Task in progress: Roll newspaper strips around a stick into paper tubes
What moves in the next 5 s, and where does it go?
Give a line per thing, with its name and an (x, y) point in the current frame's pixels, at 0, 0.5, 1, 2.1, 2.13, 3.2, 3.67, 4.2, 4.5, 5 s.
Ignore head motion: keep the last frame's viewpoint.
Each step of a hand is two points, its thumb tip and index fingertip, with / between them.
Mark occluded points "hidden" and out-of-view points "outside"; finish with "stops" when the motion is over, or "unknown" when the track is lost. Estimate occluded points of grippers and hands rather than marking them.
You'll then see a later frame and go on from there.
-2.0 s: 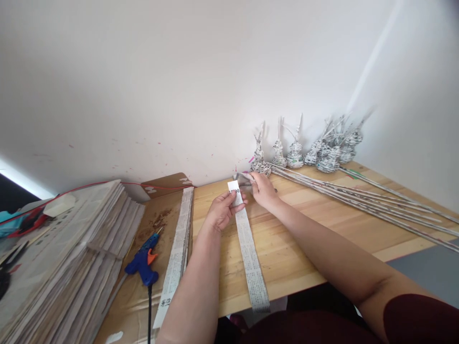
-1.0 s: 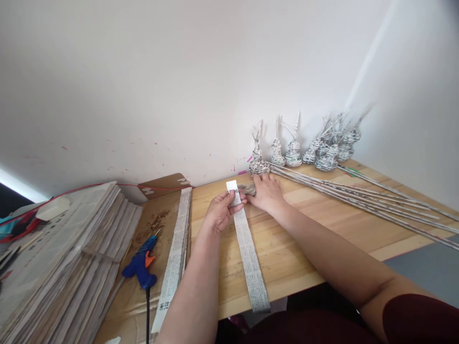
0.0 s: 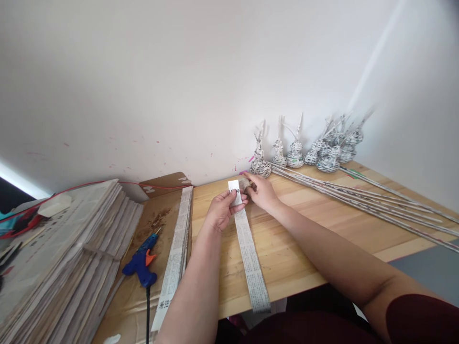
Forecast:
grey cloth rag: (245, 185) (245, 190) (221, 180) stops
right hand: (249, 186)/(242, 177) (241, 193)/(245, 194) (239, 188)/(239, 195) (240, 182)/(236, 191) (241, 181)/(236, 190) (239, 187)/(236, 191) (239, 188)/(237, 189) (238, 188)/(240, 191) (240, 183)/(241, 192) (239, 188)/(238, 191)

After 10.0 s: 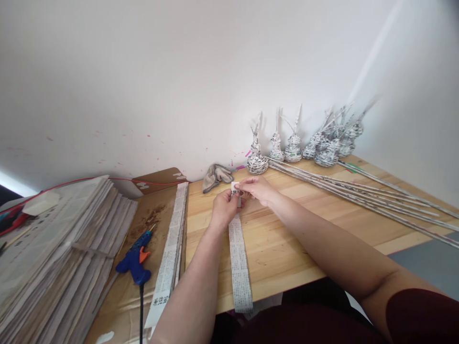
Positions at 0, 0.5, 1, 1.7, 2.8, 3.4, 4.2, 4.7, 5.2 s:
grey cloth rag: (216, 175) (216, 175) (216, 175) (216, 175) (216, 175) (216, 175) (226, 181) (237, 182) (228, 183)
left hand: (240, 192)/(243, 194) (242, 190)/(244, 193) (241, 190)/(241, 194) (240, 191)/(241, 194) (245, 194)/(246, 195) (241, 190)/(240, 193) (220, 180)/(223, 182) (232, 184)/(234, 186) (240, 187)/(242, 189)
right hand: (233, 186)/(238, 188) (231, 185)/(239, 189) (233, 188)/(235, 189) (234, 189)/(233, 190) (233, 187)/(240, 189) (232, 186)/(234, 189) (225, 176)/(226, 182) (245, 179)/(244, 168) (236, 186)/(237, 187)

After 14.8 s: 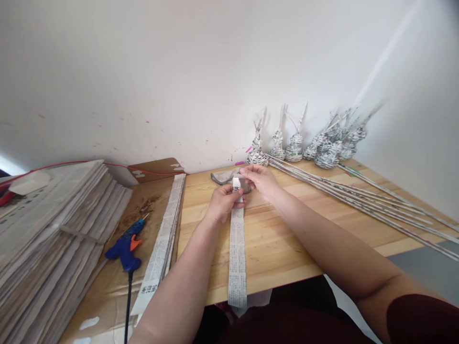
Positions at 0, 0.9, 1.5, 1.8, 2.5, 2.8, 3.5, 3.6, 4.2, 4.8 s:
right hand: (240, 169)/(240, 174) (235, 184)/(233, 190) (234, 183)/(235, 186) (234, 183)/(237, 185) (234, 183)/(240, 185) (233, 183)/(241, 184) (232, 182)/(240, 185) (232, 180)/(240, 185) (236, 185)/(236, 188) (232, 184)/(238, 185)

